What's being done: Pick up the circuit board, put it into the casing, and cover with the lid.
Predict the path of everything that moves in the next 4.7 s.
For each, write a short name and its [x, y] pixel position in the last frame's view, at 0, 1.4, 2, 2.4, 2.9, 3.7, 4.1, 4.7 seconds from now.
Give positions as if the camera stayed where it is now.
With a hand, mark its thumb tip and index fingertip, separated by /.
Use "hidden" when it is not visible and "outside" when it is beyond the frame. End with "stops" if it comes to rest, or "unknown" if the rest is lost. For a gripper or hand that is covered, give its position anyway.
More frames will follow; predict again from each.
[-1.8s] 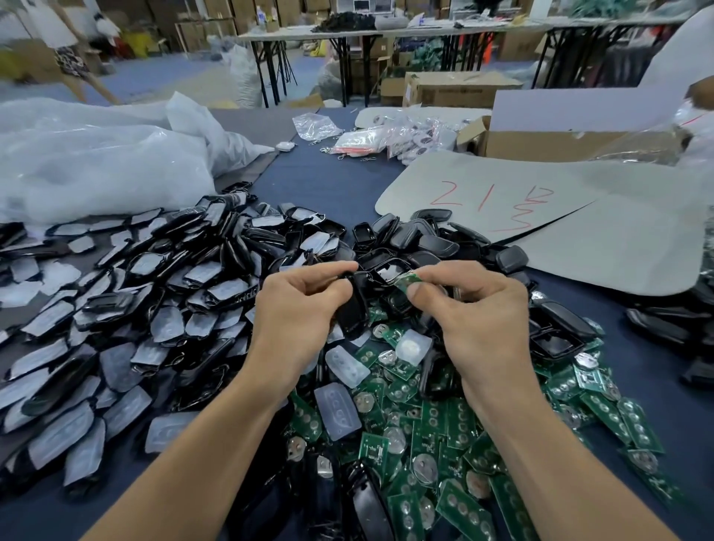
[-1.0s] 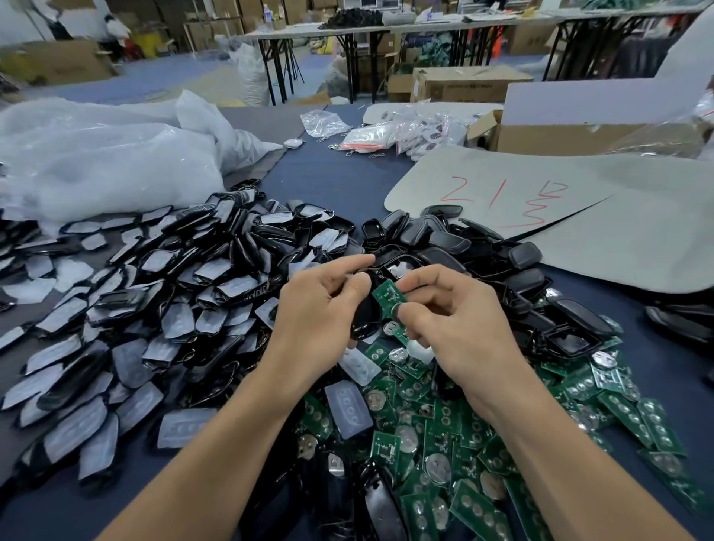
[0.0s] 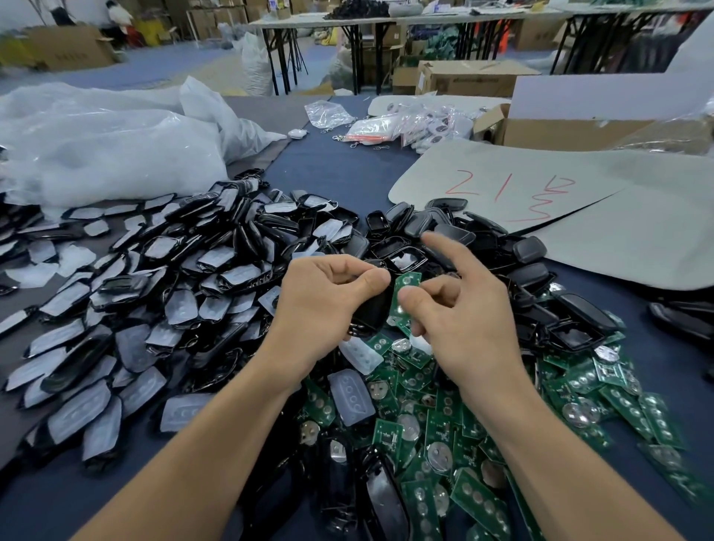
green circuit board: [405, 299] [404, 286] [408, 288] [408, 285] [242, 210] [180, 213] [167, 215] [162, 218]
black key fob casing: [374, 301] [396, 279] [401, 280] [404, 278] [243, 214] [185, 218] [172, 220] [167, 223]
left hand: [391, 271]/[390, 275] [383, 289]/[406, 267] [394, 291]/[400, 274] [387, 292]/[390, 277] [257, 225]/[257, 221] [201, 228]/[191, 218] [190, 229]/[181, 219] [184, 231]/[179, 220]
right hand: [402, 292]/[418, 237] [407, 280]/[417, 275] [406, 281]/[418, 287] [398, 284]/[409, 274] [371, 319]/[361, 311] [293, 312]/[257, 291] [277, 321]/[246, 327] [220, 290]/[235, 280]

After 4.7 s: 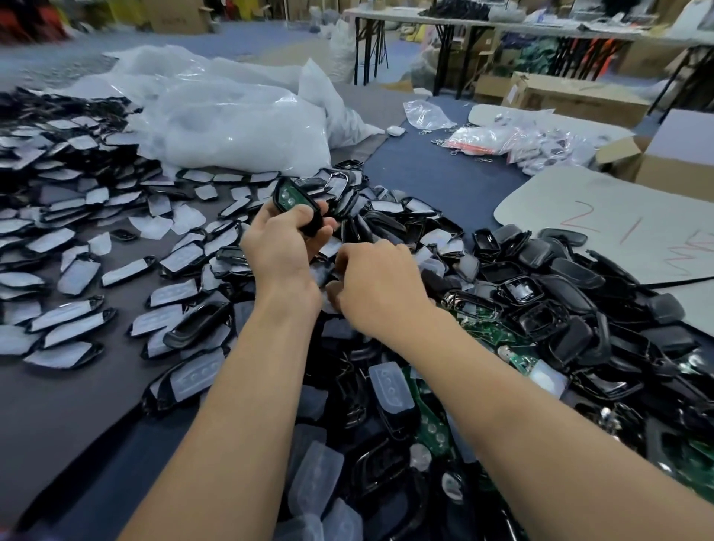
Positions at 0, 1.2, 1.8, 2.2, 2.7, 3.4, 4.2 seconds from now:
green circuit board: [293, 200] [470, 277] [395, 225] [398, 219] [388, 231] [379, 207] [457, 281]
black key fob casing: [297, 205] [467, 274] [394, 224] [397, 218] [388, 228] [379, 204] [456, 278]
black key fob lid with button pad: hidden [519, 289] [443, 233] [451, 230] [442, 252] [439, 221] [507, 295]
left hand: [309, 216]/[309, 205] [499, 294]/[495, 308] [424, 246]/[411, 252] [429, 240]/[407, 249] [417, 259]/[401, 266] [412, 235]/[391, 241] [488, 299]/[460, 314]
right hand: [329, 281]/[342, 273] [554, 299]/[545, 295] [310, 491]/[350, 384] [371, 378]/[401, 317] [311, 434]/[314, 350] [345, 377]/[344, 332] [505, 313]/[518, 302]

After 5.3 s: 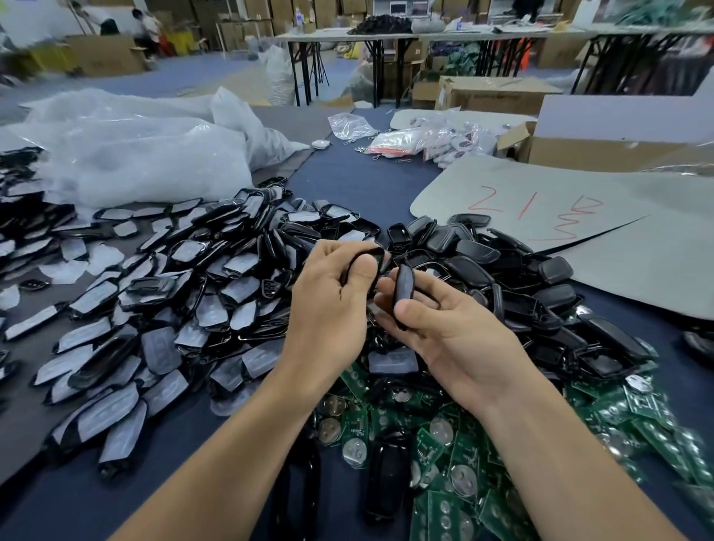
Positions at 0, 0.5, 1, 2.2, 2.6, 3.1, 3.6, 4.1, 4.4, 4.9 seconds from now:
black key fob casing: [366, 265] [384, 286] [396, 297] [402, 306] [394, 304] [396, 300] [394, 289] [382, 295] [495, 227] hidden
black key fob lid with button pad: [404, 292] [396, 287] [405, 294] [405, 303] [394, 297] [398, 296] [395, 285] [383, 292] [493, 225] [692, 346]
left hand: [366, 253]/[384, 248] [388, 279]/[389, 260] [397, 311]/[404, 267] [385, 281]/[392, 278] [379, 281]/[387, 277] [389, 299]/[395, 277] [404, 277]/[402, 267] [371, 256]/[402, 285] [359, 244]/[391, 254] [386, 284]/[401, 263]
right hand: [393, 312]/[387, 276] [378, 318]/[384, 278] [397, 320]/[397, 275] [398, 319]/[384, 268] [404, 300]/[398, 288] [400, 310]/[393, 286] [397, 297]/[392, 282] [375, 303]/[370, 300] [482, 244]/[461, 237] [442, 289]/[435, 292]

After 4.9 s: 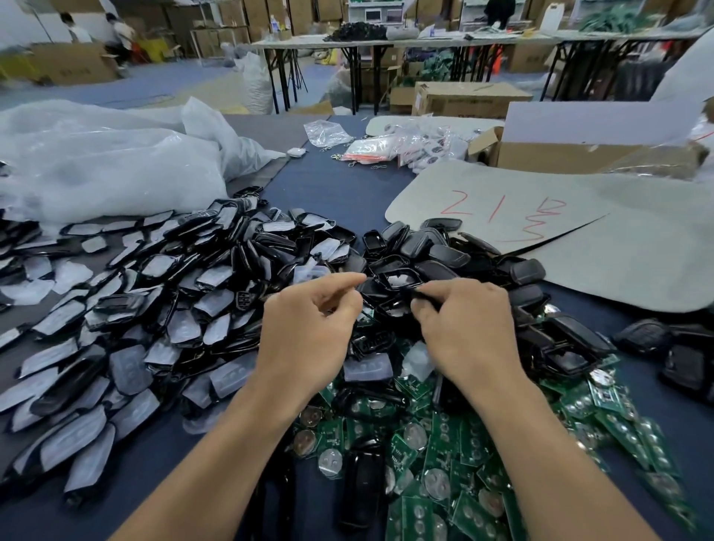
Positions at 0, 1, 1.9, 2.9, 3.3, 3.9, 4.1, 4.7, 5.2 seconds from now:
green circuit board: hidden hidden hidden [411, 305] [431, 295] [386, 325] [390, 315] [413, 295] [398, 303]
black key fob casing: hidden [344, 280] [359, 293] [368, 298] [379, 296] [368, 315] [381, 310] [379, 282] [391, 291]
black plastic shell piece: hidden [444, 316] [403, 183] stops
left hand: [359, 291]/[372, 271] [362, 276]/[360, 297] [359, 287]/[363, 269] [372, 298]/[382, 281] [371, 309]/[385, 280] [375, 309]/[371, 328] [390, 302]/[405, 301] [367, 299]/[383, 293] [375, 313]/[393, 297]
right hand: [415, 294]/[409, 297] [433, 335]/[430, 297] [398, 331]/[401, 333] [412, 312]/[415, 297] [432, 291]/[440, 288] [395, 319]/[400, 327] [400, 312]/[404, 316] [420, 289]/[425, 279] [408, 298]/[412, 286]

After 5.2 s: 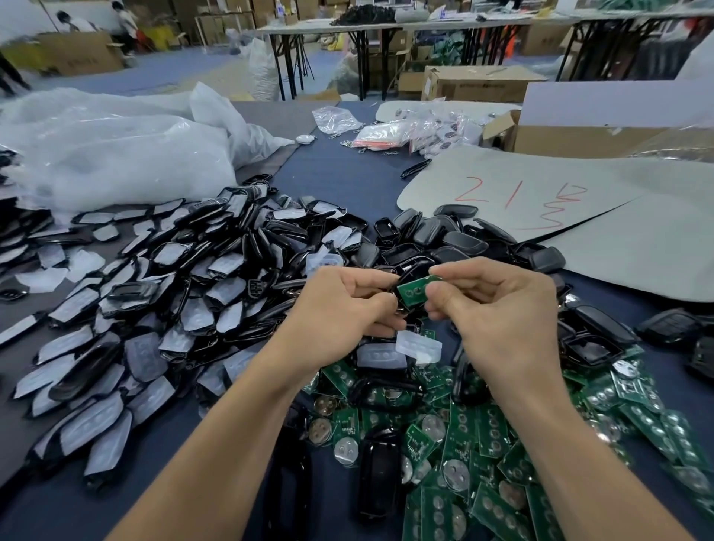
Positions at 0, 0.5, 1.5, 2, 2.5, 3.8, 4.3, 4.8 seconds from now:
green circuit board: [416, 291] [417, 299] [210, 189] [169, 203] [348, 254] [384, 290] [373, 267] [397, 282]
black key fob casing: [408, 279] [411, 290] [210, 191] [170, 206] [350, 259] [385, 290] [371, 270] [393, 287]
black key fob lid with button pad: hidden hidden hidden [232, 306] [417, 281] [426, 280] [413, 282] [408, 285]
left hand: [392, 301]/[411, 285] [412, 306]/[421, 291] [232, 211]/[225, 205] [191, 219]/[188, 217] [375, 279]/[366, 256] [419, 302]/[419, 289] [375, 264]/[399, 250] [399, 289]/[408, 266]
right hand: [426, 286]/[431, 273] [419, 290]/[423, 278] [304, 300]/[281, 303] [244, 320]/[222, 310] [444, 273]/[438, 273] [419, 282]/[402, 277] [409, 290]/[393, 271] [401, 307]/[380, 282]

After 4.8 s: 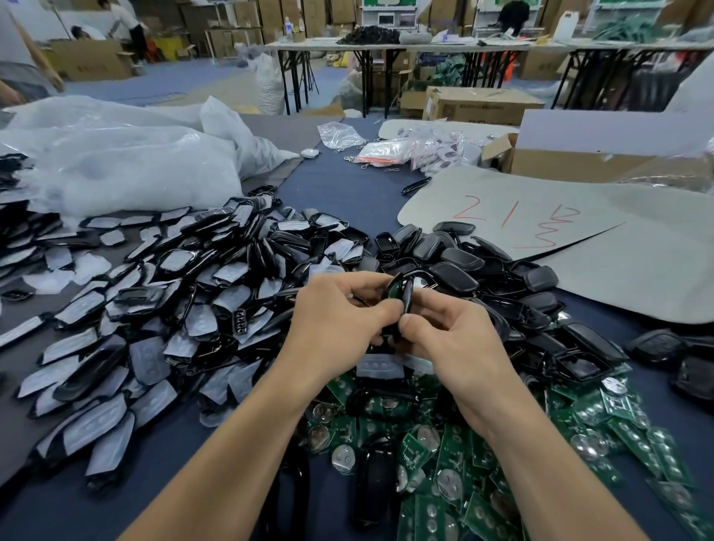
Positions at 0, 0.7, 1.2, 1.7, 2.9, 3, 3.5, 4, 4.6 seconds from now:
black key fob casing: [393, 299] [402, 318] [403, 303] [396, 313] [387, 317] [414, 308] hidden hidden hidden
black key fob lid with button pad: [407, 298] [408, 315] [405, 298] [398, 308] [391, 313] [418, 305] [694, 379] stops
black key fob casing: hidden hidden hidden hidden hidden hidden [399, 302] [411, 289] [356, 275]
left hand: [398, 301]/[407, 279] [395, 306]/[415, 290] [396, 298]/[412, 286] [399, 311]/[417, 299] [379, 269]/[411, 288] [381, 268]/[412, 286] [367, 265]/[391, 278] [409, 312]/[424, 258] [352, 273]/[354, 262]
right hand: [400, 319]/[381, 294] [400, 336]/[388, 274] [408, 316]/[408, 289] [400, 323]/[404, 310] [381, 335]/[374, 313] [408, 325]/[403, 300] [420, 331]/[401, 291] [415, 296]/[406, 290] [415, 334]/[402, 309]

